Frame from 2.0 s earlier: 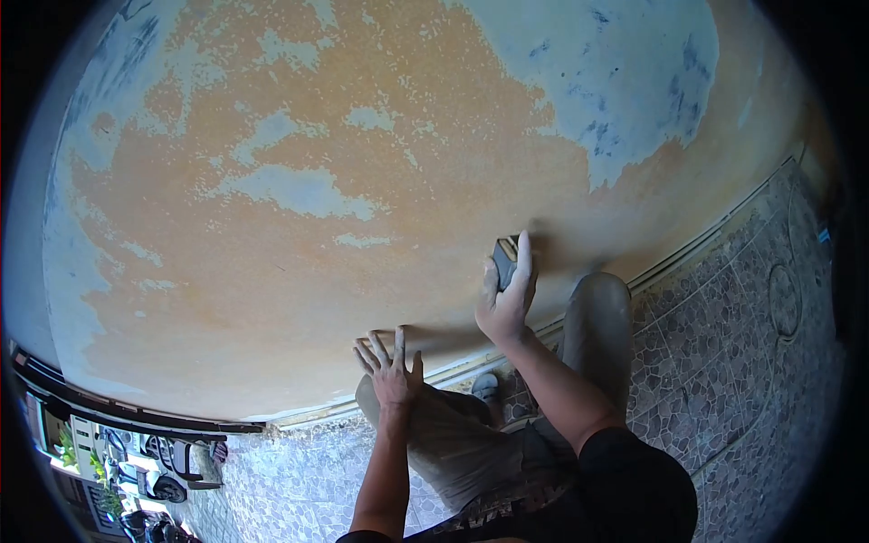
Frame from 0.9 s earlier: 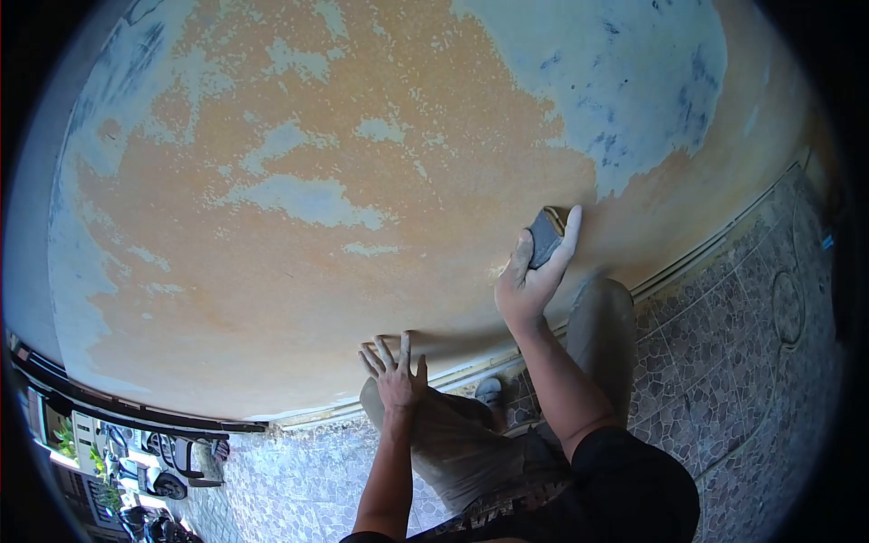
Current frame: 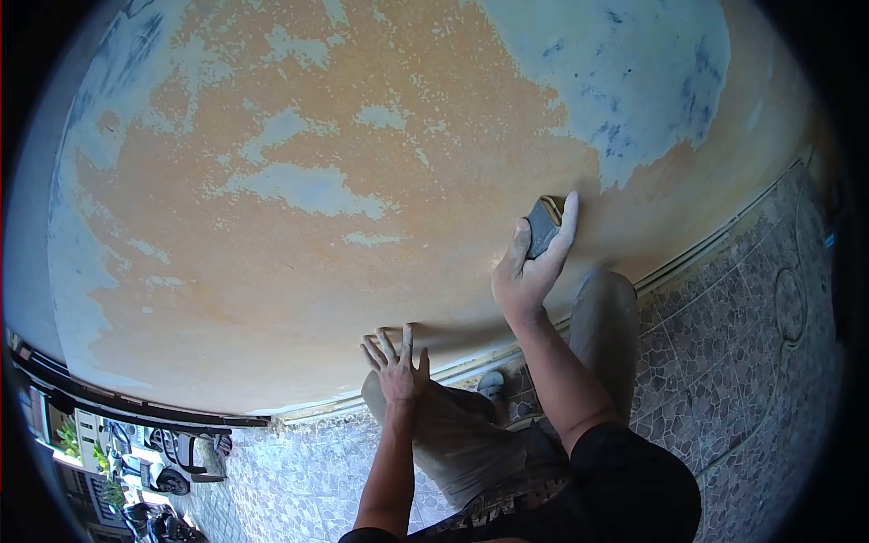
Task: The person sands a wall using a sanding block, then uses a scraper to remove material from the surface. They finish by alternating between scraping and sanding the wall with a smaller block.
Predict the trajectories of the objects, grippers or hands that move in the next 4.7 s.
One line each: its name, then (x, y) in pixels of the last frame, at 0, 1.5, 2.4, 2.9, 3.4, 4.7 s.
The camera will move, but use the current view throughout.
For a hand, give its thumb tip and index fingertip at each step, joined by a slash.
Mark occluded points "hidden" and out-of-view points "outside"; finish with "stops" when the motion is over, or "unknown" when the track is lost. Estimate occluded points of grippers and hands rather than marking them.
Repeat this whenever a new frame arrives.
wooden sanding block wrapped in gray sandpaper: (543, 225) (503, 278) (510, 271) (501, 277) (501, 275) (495, 287)
right hand: (522, 224)/(571, 198) (492, 282)/(517, 252) (505, 268)/(537, 242) (496, 277)/(520, 251) (487, 275)/(509, 245) (486, 285)/(504, 261)

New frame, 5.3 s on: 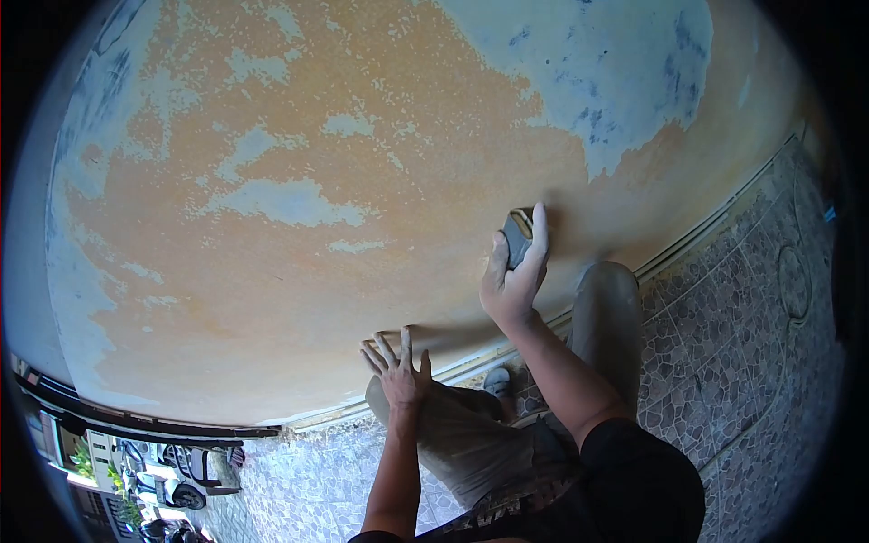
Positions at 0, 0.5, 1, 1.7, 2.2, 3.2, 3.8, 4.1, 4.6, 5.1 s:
wooden sanding block wrapped in gray sandpaper: (519, 235) (529, 223) (531, 214) (499, 271) (492, 274) (511, 241) (529, 222) (523, 231) (529, 215) (491, 235)
right hand: (501, 236)/(539, 208) (504, 234)/(542, 205) (513, 215)/(552, 183) (497, 269)/(524, 239) (485, 273)/(506, 243) (495, 243)/(529, 211) (506, 225)/(545, 197) (497, 235)/(531, 200) (506, 222)/(544, 188) (473, 237)/(503, 203)

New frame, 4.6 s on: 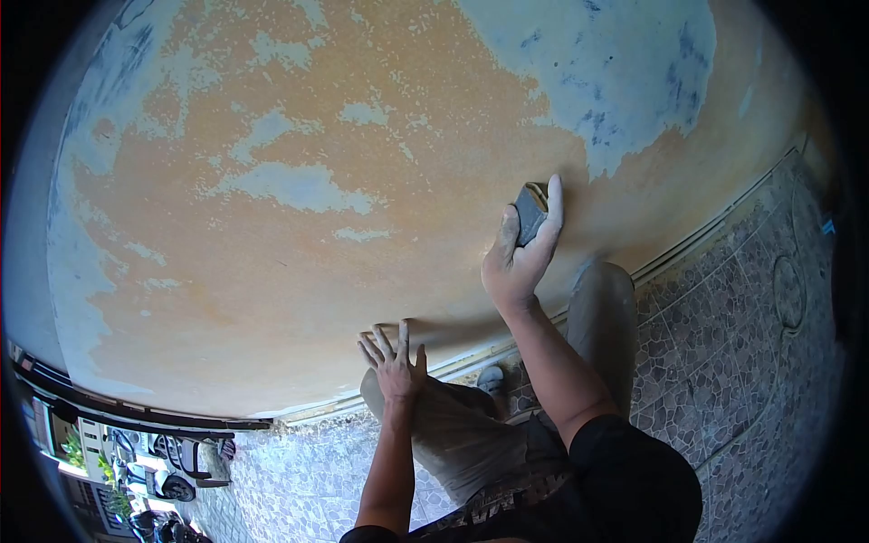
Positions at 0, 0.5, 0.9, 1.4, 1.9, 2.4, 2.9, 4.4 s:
wooden sanding block wrapped in gray sandpaper: (531, 212) (493, 229) (510, 224) (519, 228) (505, 242) (493, 248) (489, 256) (504, 251)
right hand: (509, 218)/(547, 186) (476, 231)/(506, 199) (487, 229)/(515, 194) (498, 234)/(530, 206) (490, 242)/(519, 216) (483, 247)/(507, 218) (483, 253)/(504, 228) (493, 250)/(517, 219)

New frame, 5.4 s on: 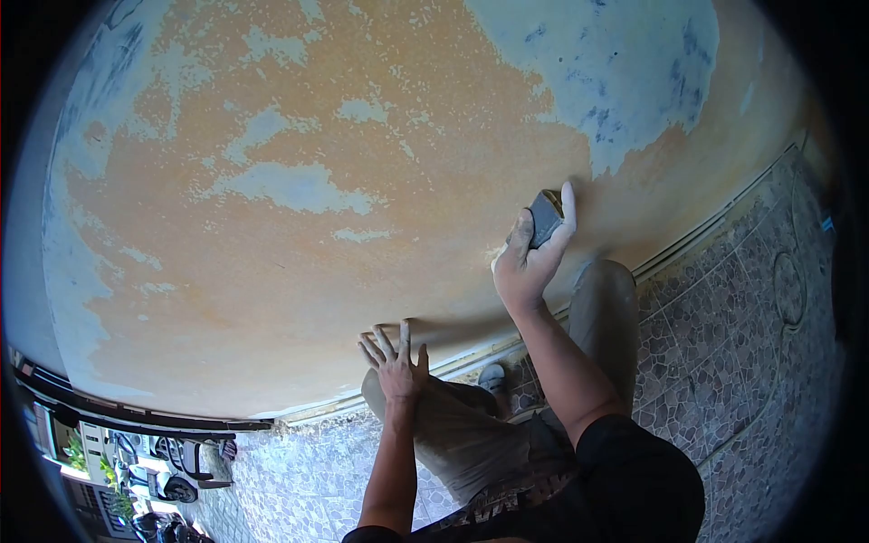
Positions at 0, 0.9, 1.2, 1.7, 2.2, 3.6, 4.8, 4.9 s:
wooden sanding block wrapped in gray sandpaper: (545, 217) (535, 221) (485, 312) (525, 284) (529, 283) (488, 357) (480, 357) (480, 357)
left hand: (424, 347)/(403, 322) (423, 348)/(404, 322) (427, 349)/(403, 322) (489, 261)/(471, 213) (496, 305)/(498, 258) (482, 364)/(490, 366) (472, 362)/(482, 356) (473, 361)/(483, 357)
right hand: (519, 220)/(553, 195) (506, 225)/(540, 196) (477, 318)/(486, 282) (514, 287)/(544, 259) (516, 285)/(544, 259) (482, 340)/(485, 319) (470, 340)/(506, 294) (471, 340)/(506, 294)

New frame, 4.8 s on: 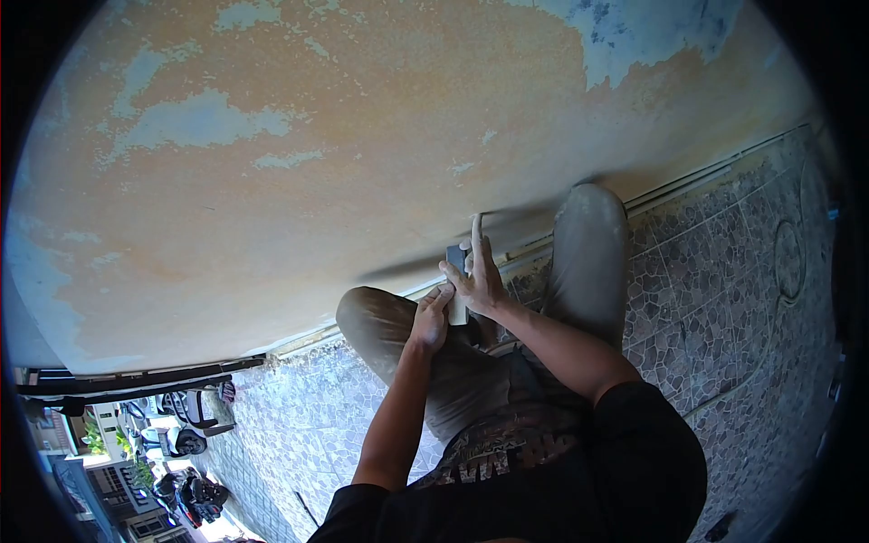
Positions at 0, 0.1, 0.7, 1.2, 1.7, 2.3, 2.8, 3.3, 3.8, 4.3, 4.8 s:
wooden sanding block wrapped in gray sandpaper: (456, 284) (457, 283) (460, 284) (446, 286) (491, 245) (465, 234) (452, 243) (457, 241) (448, 246) (477, 223) (457, 235)
left hand: (449, 289)/(460, 282) (450, 288)/(461, 283) (452, 286)/(463, 284) (435, 290)/(455, 279) (409, 288)/(369, 268) (404, 260)/(345, 246) (407, 262)/(349, 246) (403, 261)/(349, 246) (407, 264)/(355, 243) (408, 266)/(362, 242) (398, 257)/(356, 234)
right hand: (444, 266)/(484, 215) (446, 266)/(484, 215) (450, 268)/(476, 218) (453, 260)/(437, 262) (502, 209)/(504, 214) (485, 215)/(495, 221) (468, 225)/(477, 226) (474, 223)/(483, 222) (463, 227)/(473, 225) (497, 209)/(504, 209) (476, 210)/(489, 212)

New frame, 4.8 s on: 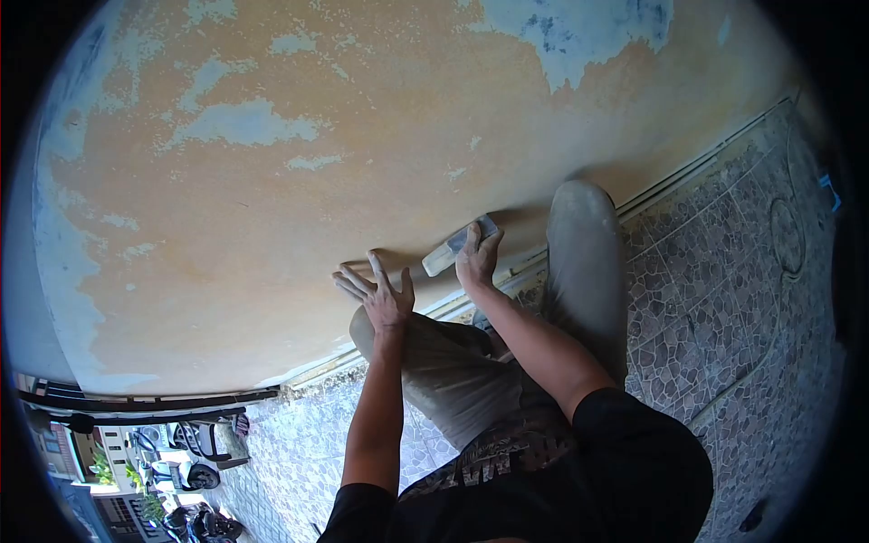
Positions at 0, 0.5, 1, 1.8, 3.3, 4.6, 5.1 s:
wooden sanding block wrapped in gray sandpaper: (460, 246) (484, 233) (460, 245) (468, 242) (477, 207) (452, 236) (444, 243)
left hand: (407, 270)/(368, 249) (402, 273)/(378, 252) (404, 274)/(381, 256) (406, 277)/(383, 258) (406, 278)/(389, 256) stops
right hand: (475, 221)/(487, 222) (500, 213)/(506, 219) (475, 226)/(485, 227) (484, 222)/(492, 224) (461, 215)/(489, 187) (440, 246)/(456, 210) (450, 220)/(431, 212)

